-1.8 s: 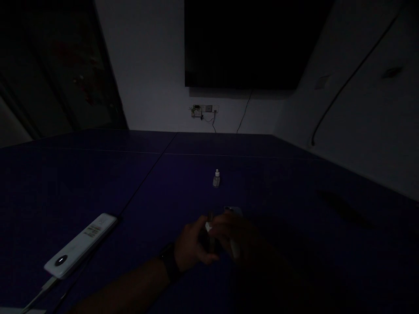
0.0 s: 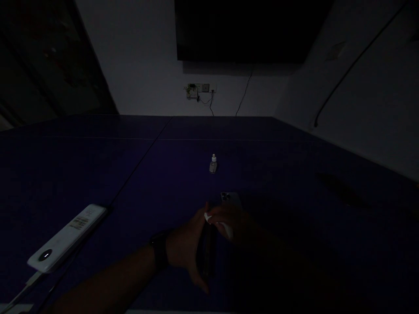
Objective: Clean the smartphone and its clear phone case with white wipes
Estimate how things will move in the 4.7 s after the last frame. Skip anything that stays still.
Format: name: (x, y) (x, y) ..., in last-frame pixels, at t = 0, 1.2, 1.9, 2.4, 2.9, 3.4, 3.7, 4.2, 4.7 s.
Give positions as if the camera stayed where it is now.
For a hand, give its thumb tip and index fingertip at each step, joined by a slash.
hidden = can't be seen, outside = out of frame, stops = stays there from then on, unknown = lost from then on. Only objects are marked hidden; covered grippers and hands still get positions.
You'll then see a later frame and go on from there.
white wipe: (216, 222) (215, 211) (216, 212) (216, 210) (219, 221) (220, 224) (220, 217) (219, 217) (220, 231)
left hand: outside/(217, 207) (209, 310)/(218, 209) (210, 309)/(218, 208) (209, 305)/(217, 209) (209, 309)/(216, 209) (211, 310)/(214, 208) outside/(213, 210) (213, 306)/(212, 206) (213, 306)/(215, 207)
right hand: (215, 218)/(207, 219) (215, 213)/(206, 213) (215, 213)/(207, 214) (216, 212)/(207, 213) (217, 217)/(209, 217) (216, 221)/(208, 222) (216, 215)/(210, 215) (217, 216)/(210, 219) (220, 229)/(211, 230)

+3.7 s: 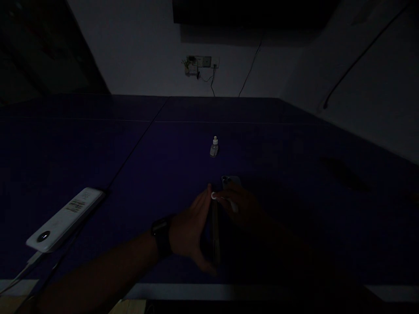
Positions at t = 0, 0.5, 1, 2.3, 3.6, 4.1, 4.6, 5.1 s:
clear phone case: (215, 233) (214, 230) (214, 232) (217, 231) (214, 231) (216, 229) (212, 218) (210, 210)
white wipe: (222, 200) (221, 199) (222, 213) (225, 221) (222, 221) (224, 241) (222, 220) (221, 242)
left hand: (212, 286)/(215, 193) (213, 279)/(214, 189) (214, 279)/(217, 189) (212, 282)/(219, 191) (212, 280)/(218, 190) (214, 280)/(219, 190) (211, 256)/(219, 195) (211, 254)/(220, 197)
right hand: (218, 197)/(211, 198) (219, 199)/(211, 202) (222, 212)/(212, 212) (226, 220)/(218, 224) (221, 227)/(217, 235) (221, 232)/(216, 241) (220, 218)/(212, 219) (216, 234)/(214, 241)

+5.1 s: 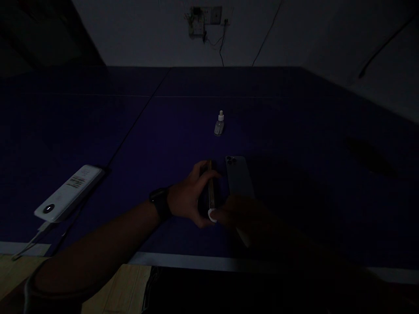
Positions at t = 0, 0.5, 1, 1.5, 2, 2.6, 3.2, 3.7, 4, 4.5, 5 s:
clear phone case: (211, 190) (211, 190) (212, 190) (211, 189) (211, 191) (217, 210) (215, 195) stops
white wipe: (221, 221) (219, 205) (221, 222) (221, 211) (225, 234) (221, 206) (236, 172) (222, 195) (222, 180) (222, 189) (224, 184)
left hand: (210, 231)/(223, 177) (211, 232)/(223, 177) (209, 233)/(222, 177) (210, 232)/(222, 177) (210, 234)/(222, 176) (207, 216)/(216, 165) (225, 232)/(221, 177) (223, 228)/(217, 181) (224, 229)/(220, 179) (223, 227)/(221, 180) (223, 226)/(222, 177)
right hand: (216, 213)/(214, 220) (217, 208)/(213, 215) (218, 221)/(210, 225) (221, 214)/(210, 210) (220, 224)/(212, 227) (210, 233)/(204, 189) (226, 180)/(224, 158) (226, 193)/(212, 189) (227, 184)/(211, 181) stops

